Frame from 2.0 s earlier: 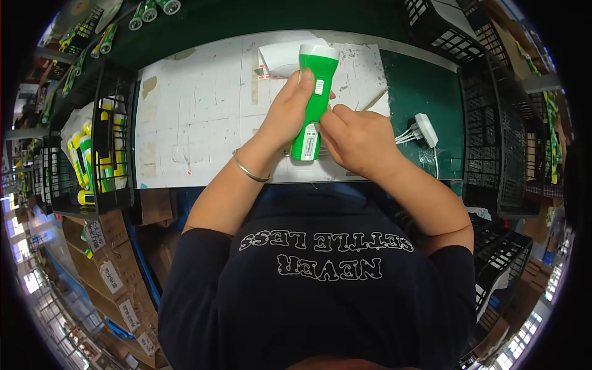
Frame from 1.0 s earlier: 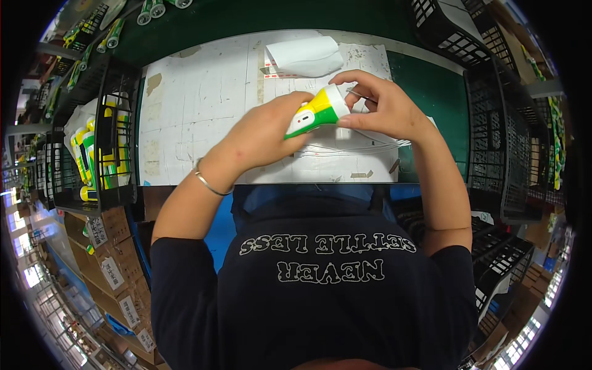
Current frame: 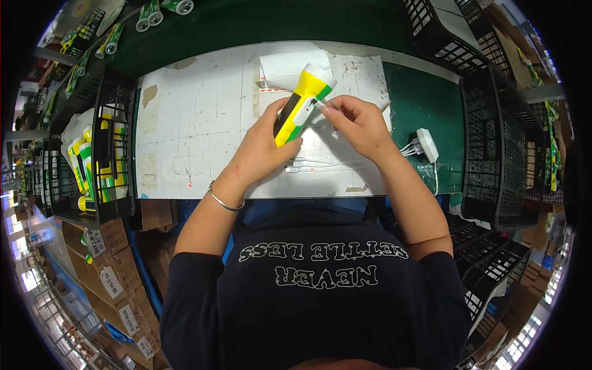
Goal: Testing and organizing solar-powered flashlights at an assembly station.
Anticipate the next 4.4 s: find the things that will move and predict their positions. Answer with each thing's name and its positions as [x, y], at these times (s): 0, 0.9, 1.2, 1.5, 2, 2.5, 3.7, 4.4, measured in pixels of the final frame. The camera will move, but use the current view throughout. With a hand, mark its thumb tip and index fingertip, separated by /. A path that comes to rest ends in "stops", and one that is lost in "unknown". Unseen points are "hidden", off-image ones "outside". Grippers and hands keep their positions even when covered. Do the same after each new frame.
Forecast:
green and yellow flashlight: [301, 106] [174, 103] [74, 150] [80, 153] [90, 156] stops
green and yellow flashlight: [178, 6] [178, 6] [178, 6] [178, 6] outside outside [323, 79] [311, 110]
white charging cable: [324, 108] [336, 127] [320, 127] [315, 121] [318, 139] [316, 131] [330, 118] [340, 132]
left hand: [299, 144]/[286, 103] [197, 109]/[147, 91] [84, 159]/[72, 159] [90, 97]/[75, 91] [209, 8]/[191, 3] [207, 17]/[200, 5] [261, 45]/[289, 52] [307, 76]/[326, 86]
right hand: [324, 114]/[324, 114] [335, 132]/[339, 138] [331, 123]/[331, 120] [321, 139]/[325, 131] [320, 146]/[320, 139] [321, 144]/[320, 140] [344, 125]/[352, 102] [342, 144]/[333, 145]

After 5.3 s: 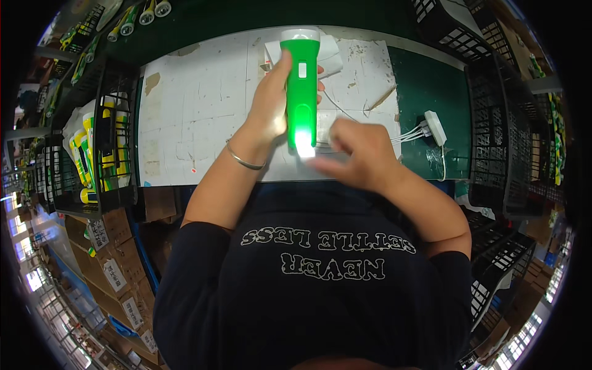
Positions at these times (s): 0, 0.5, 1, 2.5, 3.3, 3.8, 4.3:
green and yellow flashlight: [302, 91] [317, 101] [296, 103] [313, 81] [85, 148] hidden hidden
white charging cable: [344, 113] [372, 129] [361, 131] [330, 94] [314, 114] [319, 120] [322, 121]
left hand: [285, 54]/[314, 65] [326, 124]/[323, 85] [289, 141]/[293, 104] [310, 110]/[300, 71] [92, 142]/[75, 141] [120, 102]/[116, 109] [84, 135]/[78, 139]
right hand: [311, 158]/[342, 148] [337, 112]/[335, 72] [329, 117]/[324, 67] [326, 90]/[330, 94] [319, 114]/[320, 108] [324, 128]/[324, 121] [330, 132]/[329, 127]

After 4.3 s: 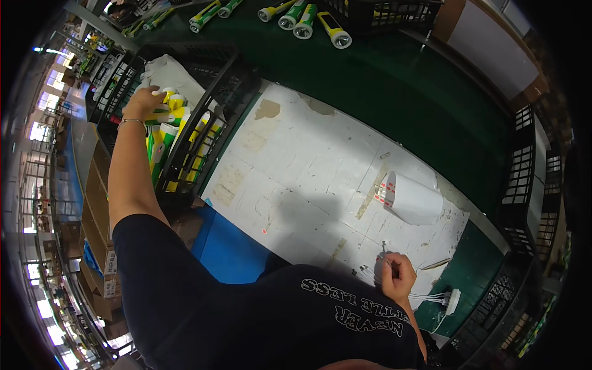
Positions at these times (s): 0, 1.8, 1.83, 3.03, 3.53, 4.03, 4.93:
green and yellow flashlight: [334, 30] [402, 209] [402, 213] [395, 240] [390, 246] [390, 261] [398, 237]
white charging cable: [385, 252] [389, 257] [389, 260] [398, 286] [399, 281] [404, 289] [403, 247]
left hand: [165, 94]/[155, 91] [408, 171]/[415, 192] [408, 177]/[415, 194] [403, 194]/[412, 211] [406, 216]/[410, 225] [337, 245]/[355, 228] [374, 259]/[385, 219]
right hand: [385, 264]/[387, 260] [392, 264]/[394, 260] [393, 267]/[395, 263] [359, 303]/[373, 308] [421, 238]/[424, 250] [406, 282]/[429, 244] [403, 250]/[402, 245]

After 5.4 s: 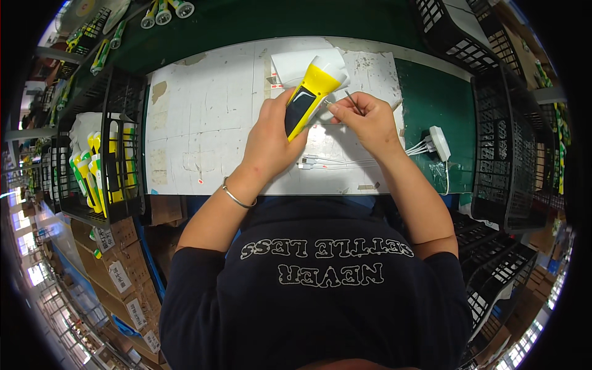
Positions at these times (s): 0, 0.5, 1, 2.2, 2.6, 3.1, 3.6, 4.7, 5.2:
green and yellow flashlight: [311, 98] [312, 98] [73, 144] [71, 172] hidden hidden hidden hidden hidden
white charging cable: [331, 106] [329, 109] [327, 125] [321, 124] [318, 123] [319, 126] [317, 120] [321, 128] [321, 128]
left hand: [306, 135]/[291, 93] [303, 131]/[293, 91] [91, 148]/[82, 149] [81, 185]/[68, 190] unknown
right hand: [331, 110]/[333, 111] [328, 109]/[330, 108] [341, 116]/[342, 112] [324, 129]/[323, 122] [323, 130]/[324, 122] [324, 132]/[324, 125] [322, 128]/[323, 123] [324, 132]/[325, 128] [326, 133]/[327, 130]

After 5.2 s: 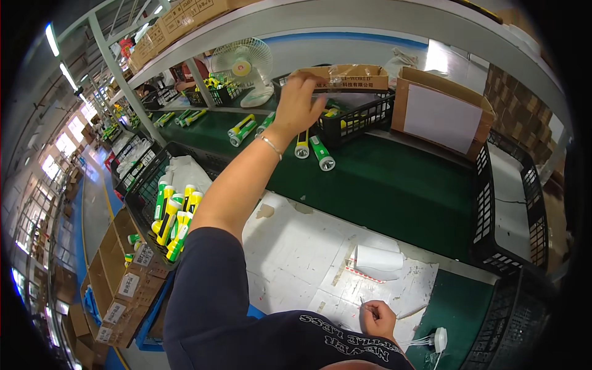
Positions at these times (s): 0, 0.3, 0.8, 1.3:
green and yellow flashlight: [321, 153] [321, 153] [323, 153] [373, 281]
white charging cable: [363, 304] [363, 304] [362, 305] [385, 328]
left hand: [323, 101]/[321, 85] [351, 165]/[346, 144] [323, 167]/[321, 151] [360, 242]/[382, 241]
right hand: [364, 309]/[366, 307] [364, 310]/[366, 307] [362, 312]/[364, 308] [379, 311]/[369, 305]

